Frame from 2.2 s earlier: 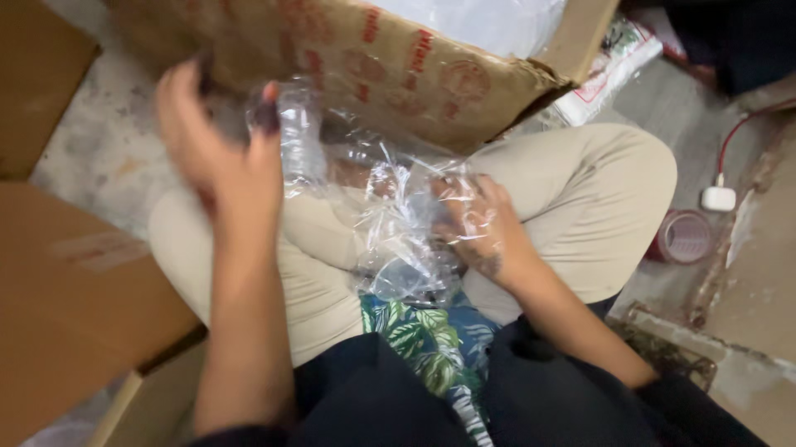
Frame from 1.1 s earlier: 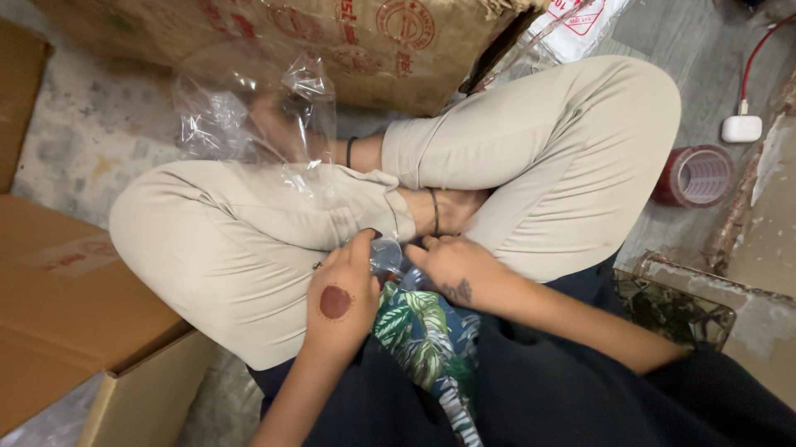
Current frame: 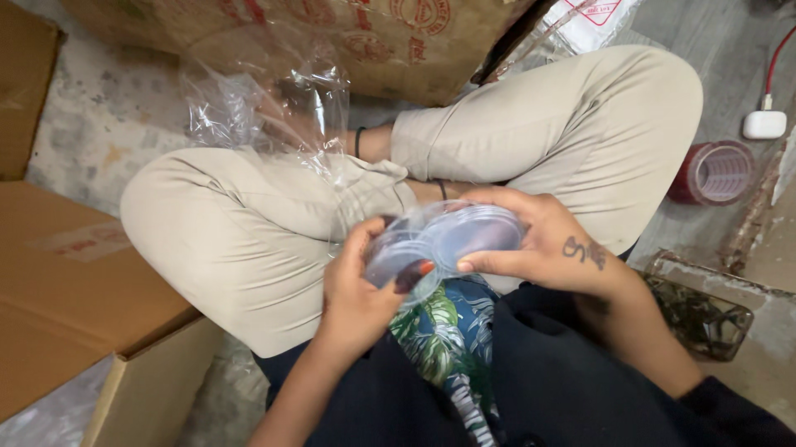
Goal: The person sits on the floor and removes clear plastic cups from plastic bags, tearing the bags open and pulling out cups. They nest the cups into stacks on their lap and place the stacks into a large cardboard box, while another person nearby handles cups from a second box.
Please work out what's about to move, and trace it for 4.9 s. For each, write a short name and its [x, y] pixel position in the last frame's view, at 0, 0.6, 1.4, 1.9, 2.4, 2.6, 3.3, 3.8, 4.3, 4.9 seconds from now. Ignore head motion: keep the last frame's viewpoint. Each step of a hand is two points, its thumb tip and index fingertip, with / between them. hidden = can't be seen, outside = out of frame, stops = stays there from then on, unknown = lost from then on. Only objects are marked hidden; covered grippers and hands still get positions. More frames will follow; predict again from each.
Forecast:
clear plastic bag: [274, 112] [274, 112] [274, 112] [274, 112] [274, 112] [274, 112] [274, 112] [248, 157] [209, 200] [194, 228]
stack of clear plastic lids: [442, 246] [428, 279] [275, 267] [276, 266] [275, 268] [276, 264] [393, 261] [504, 161] [656, 142] [622, 147]
left hand: [426, 268]/[397, 225] [410, 300]/[391, 231] [323, 271]/[280, 248] [323, 269]/[282, 252] [322, 269]/[275, 253] [319, 262]/[267, 251] [360, 248]/[347, 199] [430, 168]/[367, 95] [147, 305]/[80, 244] [345, 319]/[338, 283]
right hand: [468, 272]/[454, 213] [430, 331]/[435, 225] [329, 277]/[265, 212] [424, 262]/[419, 244] [424, 287]/[423, 269] [397, 265]/[391, 249] [423, 294]/[397, 160] [518, 198]/[531, 90] [674, 175]/[655, 122] [634, 175]/[628, 101]

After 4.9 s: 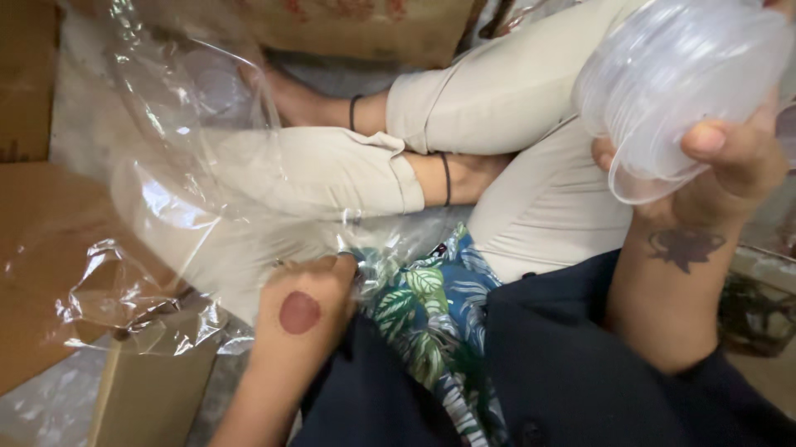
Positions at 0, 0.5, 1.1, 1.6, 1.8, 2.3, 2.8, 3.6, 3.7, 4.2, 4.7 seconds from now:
clear plastic bag: [199, 199] [219, 134] [250, 146] [282, 162] [330, 189] [262, 149] hidden [486, 193] [477, 198] [385, 92] [70, 127]
stack of clear plastic lids: [682, 93] [745, 97] [523, 133] [590, 103] [528, 105] [430, 125] [595, 9] [364, 162] [364, 157] [151, 18] [180, 98]
left hand: [360, 292]/[353, 256] [533, 266]/[514, 184] [421, 268]/[403, 223] [504, 230]/[505, 219] [583, 263]/[577, 228] [67, 42]/outside unknown
right hand: [695, 130]/[696, 34] [765, 151]/[774, 42] [553, 175]/[557, 45] [643, 145]/outside [598, 148]/outside [449, 144]/[424, 84] [549, 164]/[648, 8] [370, 222]/[383, 138] [363, 206]/[385, 128] [231, 140]/[153, 38] [222, 136]/[166, 70]

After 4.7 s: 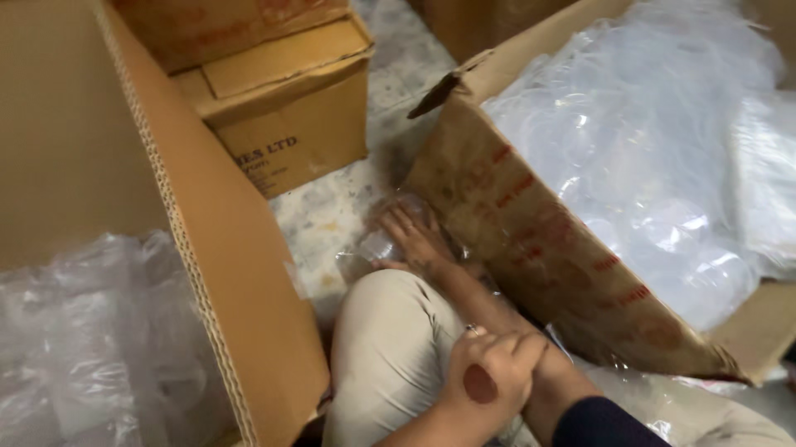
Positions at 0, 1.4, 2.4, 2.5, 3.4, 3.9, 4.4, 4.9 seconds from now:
clear plastic bag: [435, 267] [467, 312] [559, 336] stops
stack of clear plastic lids: [388, 236] [402, 233] hidden hidden [447, 232] [447, 232] [447, 232] hidden
left hand: [531, 362]/[536, 353] [388, 202]/[366, 195] [424, 181]/[402, 163] [442, 215]/[421, 195] [547, 365]/[562, 348] [540, 315]/[525, 299] [561, 337]/[547, 323] [622, 78]/[592, 55]
right hand: [374, 265]/[380, 210] [414, 258]/[413, 252] [631, 244]/[663, 198] [632, 249]/[641, 219] [600, 382]/[599, 347] [622, 306]/[666, 234] [613, 289]/[615, 233] [725, 100]/[699, 111]

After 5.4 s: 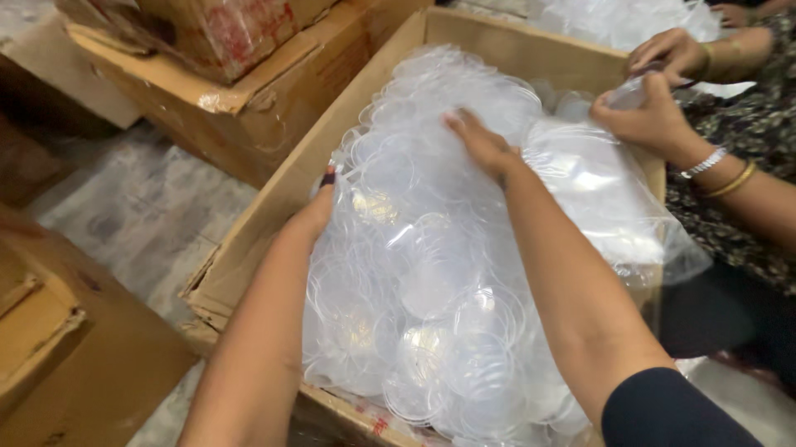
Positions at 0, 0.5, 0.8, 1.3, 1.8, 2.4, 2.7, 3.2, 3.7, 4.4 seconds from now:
white plastic stick: hidden hidden hidden [369, 132] [412, 138] [462, 144] [427, 51] [440, 119] stops
left hand: [333, 150]/[345, 187] [394, 239]/[370, 221] [348, 233]/[348, 229] [333, 123]/[357, 121] [311, 245]/[291, 225] [345, 285]/[323, 274] [347, 279]/[324, 274] [339, 264]/[317, 270] [334, 266]/[311, 269] [337, 259]/[313, 265]
right hand: [440, 114]/[456, 102] [409, 205]/[413, 182] [443, 245]/[438, 223] [414, 248]/[418, 176] [422, 121]/[464, 91] [368, 235]/[372, 203] [400, 84]/[422, 76] [478, 334]/[450, 241] [437, 336]/[384, 267] [492, 238]/[510, 155]

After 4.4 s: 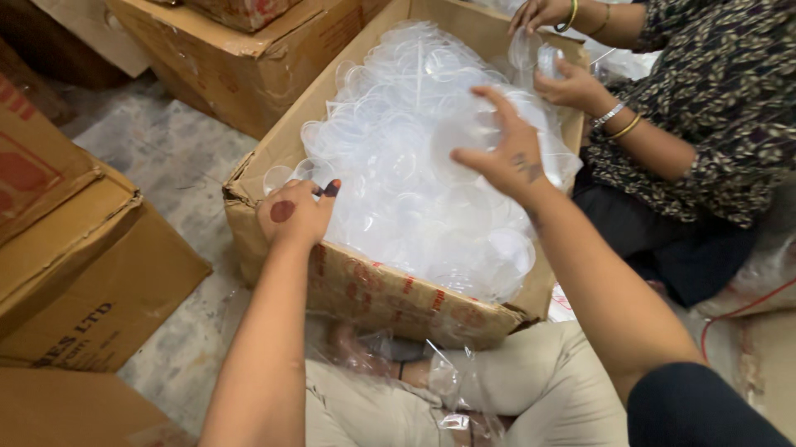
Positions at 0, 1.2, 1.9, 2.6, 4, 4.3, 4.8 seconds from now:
stack of clear plastic lids: [463, 143] [441, 186] [432, 175] outside outside outside outside
left hand: [337, 186]/[315, 194] [432, 165]/[416, 151] [399, 156]/[403, 137] outside/[365, 391] outside outside outside
right hand: [459, 159]/[473, 95] [472, 148]/[469, 135] [429, 185]/[472, 115] outside outside outside outside

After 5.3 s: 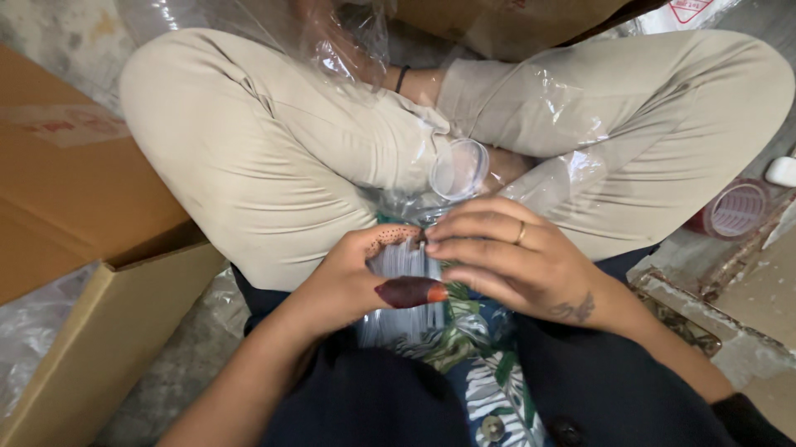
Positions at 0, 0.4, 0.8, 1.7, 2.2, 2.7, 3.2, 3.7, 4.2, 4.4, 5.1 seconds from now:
stack of clear plastic lids: [402, 296] [397, 292] [409, 285] [408, 293] [413, 299] [408, 298] [406, 297] [413, 295] [396, 285] [387, 276] [405, 289]
left hand: [433, 295]/[434, 250] [427, 301]/[433, 255] [434, 326]/[443, 257] [433, 354]/[432, 253] [428, 357]/[432, 257] [426, 357]/[429, 249] [419, 357]/[417, 254] [424, 349]/[419, 252] [418, 330]/[413, 249] [411, 315]/[401, 237] [420, 343]/[425, 246]
right hand: [447, 286]/[430, 248] [470, 290]/[462, 257] [476, 284]/[452, 220] [448, 315]/[441, 278] [456, 319]/[456, 288] [508, 241]/[500, 214] [445, 314]/[443, 268] [451, 301]/[455, 266] [459, 324]/[484, 291] [488, 265]/[500, 245] [450, 302]/[439, 262]

